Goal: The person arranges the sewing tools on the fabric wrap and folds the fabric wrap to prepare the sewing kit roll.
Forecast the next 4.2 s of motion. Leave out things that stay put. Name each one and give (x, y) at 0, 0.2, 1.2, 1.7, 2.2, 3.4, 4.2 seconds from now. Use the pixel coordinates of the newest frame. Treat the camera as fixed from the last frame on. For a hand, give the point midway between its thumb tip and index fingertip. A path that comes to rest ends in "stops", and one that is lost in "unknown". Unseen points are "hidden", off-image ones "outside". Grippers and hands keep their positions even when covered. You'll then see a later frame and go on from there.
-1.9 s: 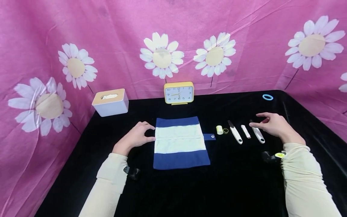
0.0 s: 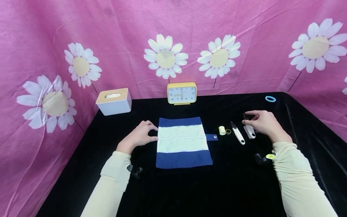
white thread snips with black blades: (249, 128) (245, 128) (221, 120) (207, 123) (202, 124) stops
right hand: (249, 118) (245, 118) (223, 111) (209, 114) (204, 114) (204, 118) (203, 118)

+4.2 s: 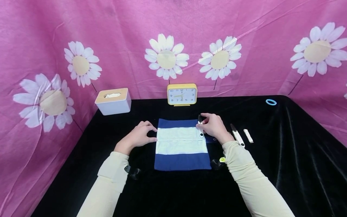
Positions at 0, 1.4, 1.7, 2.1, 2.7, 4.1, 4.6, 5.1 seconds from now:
left hand: (159, 136) (194, 138) (199, 139) (201, 141) stops

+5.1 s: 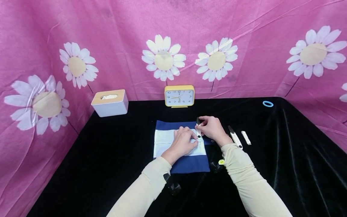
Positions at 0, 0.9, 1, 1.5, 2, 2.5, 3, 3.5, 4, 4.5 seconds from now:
white thread snips with black blades: (198, 129) (199, 130) (199, 130) (199, 131) (199, 132) (199, 134) (199, 136) stops
left hand: (201, 142) (202, 142) (202, 142) (202, 142) (202, 142) (202, 142) (201, 143) (197, 142) (188, 142) (178, 143)
right hand: (202, 123) (202, 123) (201, 124) (202, 124) (201, 125) (201, 127) (201, 129) (201, 130) stops

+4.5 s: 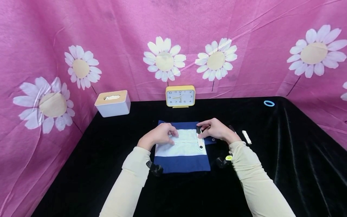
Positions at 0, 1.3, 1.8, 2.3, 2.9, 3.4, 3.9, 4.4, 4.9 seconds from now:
white thread snips with black blades: (200, 138) (200, 140) (200, 142) (201, 143) stops
left hand: (179, 142) (171, 143) stops

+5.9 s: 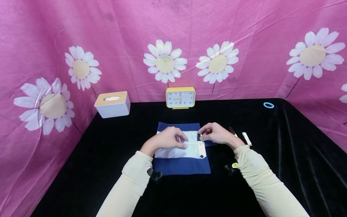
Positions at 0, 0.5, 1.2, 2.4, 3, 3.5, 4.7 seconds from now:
left hand: (190, 146) (199, 162) (199, 165) (198, 162) (198, 162) (198, 159) (185, 145)
right hand: (203, 137) (204, 137) (204, 138) (204, 137) (204, 138) (204, 138) (217, 119)

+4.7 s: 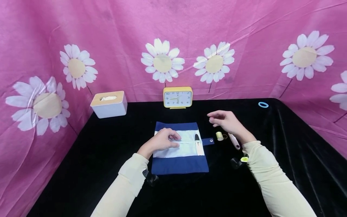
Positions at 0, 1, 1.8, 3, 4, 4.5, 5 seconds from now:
small white rectangular case: (244, 138) (244, 138) (245, 139) (239, 134) (200, 134) (189, 133) (188, 135)
left hand: (183, 144) (187, 145) (190, 145) stops
right hand: (214, 118) (246, 129) (246, 132) (240, 127) (201, 128) (191, 127) (191, 130)

